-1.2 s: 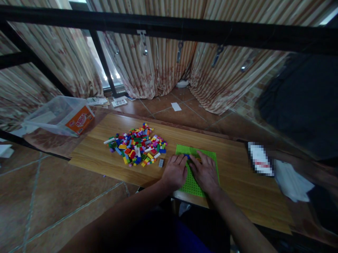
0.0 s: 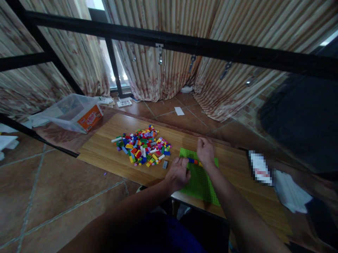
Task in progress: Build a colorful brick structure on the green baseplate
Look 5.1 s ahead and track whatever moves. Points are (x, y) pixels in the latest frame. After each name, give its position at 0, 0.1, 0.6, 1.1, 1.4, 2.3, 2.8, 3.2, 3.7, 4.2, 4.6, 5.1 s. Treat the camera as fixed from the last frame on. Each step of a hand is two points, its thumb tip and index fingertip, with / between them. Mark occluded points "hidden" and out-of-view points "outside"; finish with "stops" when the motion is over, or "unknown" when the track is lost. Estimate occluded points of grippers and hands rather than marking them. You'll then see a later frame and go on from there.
left hand: (188, 172)/(190, 164) (187, 172)/(190, 165) (186, 168)/(190, 159) (217, 163)/(210, 162) (214, 166)/(206, 167) (213, 164)/(206, 166) (211, 164)/(205, 166) (199, 165)/(202, 157) (187, 183)/(191, 175) stops
right hand: (201, 139)/(197, 139) (195, 138)/(193, 138) (184, 141)/(184, 139) (182, 142)/(185, 135) (184, 141)/(187, 135) (183, 142)/(186, 134) (184, 141)/(187, 134) (186, 141)/(189, 135) (208, 139)/(205, 136) (203, 166)/(203, 161) (203, 165)/(200, 161) (203, 165)/(203, 157)

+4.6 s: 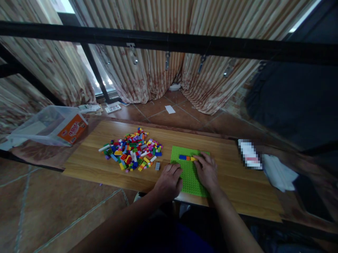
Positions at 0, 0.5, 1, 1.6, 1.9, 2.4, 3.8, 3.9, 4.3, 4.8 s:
left hand: (181, 180)/(184, 172) (181, 180)/(185, 172) (181, 180)/(184, 172) (181, 180)/(185, 172) (181, 179)/(185, 172) (181, 180)/(185, 173) (195, 174)/(193, 160) stops

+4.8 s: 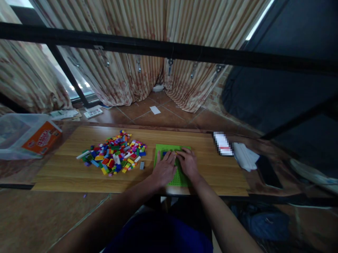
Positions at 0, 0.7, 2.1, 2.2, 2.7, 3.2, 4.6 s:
gray brick: (142, 165) (142, 165) hidden hidden (154, 163) (164, 157) hidden
left hand: (177, 166)/(178, 157) (153, 183)/(160, 173) (143, 167)/(148, 161) (141, 167)/(147, 161) (154, 165)/(158, 159) (165, 161)/(164, 152) (165, 158)/(164, 160)
right hand: (178, 155)/(176, 152) (179, 135)/(176, 134) (171, 133)/(169, 132) (179, 131)/(175, 130) (207, 158)/(205, 155) (209, 158)/(207, 156) (209, 159)/(207, 157)

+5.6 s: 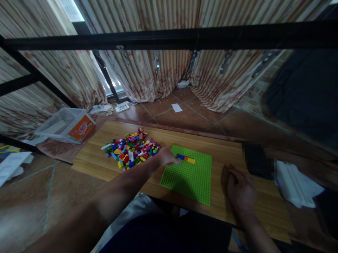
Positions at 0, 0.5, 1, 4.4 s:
left hand: (178, 163)/(174, 165) (176, 160)/(175, 163) (182, 180)/(181, 162) (124, 158)/(128, 152)

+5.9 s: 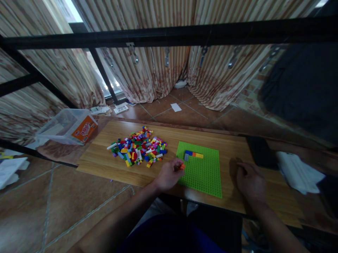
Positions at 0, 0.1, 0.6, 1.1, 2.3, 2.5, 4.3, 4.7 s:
small orange brick: (183, 167) (183, 165) (186, 163) (186, 163) (185, 163) (181, 163) (153, 163) (153, 163)
left hand: (183, 172)/(185, 167) (183, 169)/(186, 165) (186, 167)/(186, 161) (182, 167)/(184, 158) (186, 166)/(184, 155) (181, 166)/(181, 156) (146, 165)/(144, 156) (145, 162)/(146, 158)

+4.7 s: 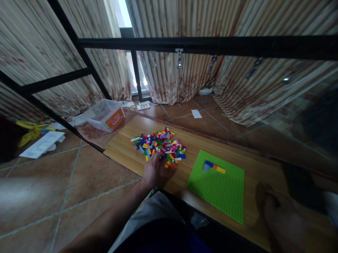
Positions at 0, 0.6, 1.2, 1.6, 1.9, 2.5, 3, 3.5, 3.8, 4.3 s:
dark blue brick: (162, 157) (196, 167) (191, 164) (180, 164) (185, 166) (193, 169) (200, 172) (203, 173) stops
left hand: (165, 160)/(166, 158) (195, 171)/(194, 170) (191, 163)/(192, 162) (182, 157)/(182, 161) (167, 148)/(170, 148) (167, 147)/(170, 146) (201, 175)/(204, 171) (205, 179)/(204, 170) (201, 176)/(204, 170) (204, 175)/(203, 170)

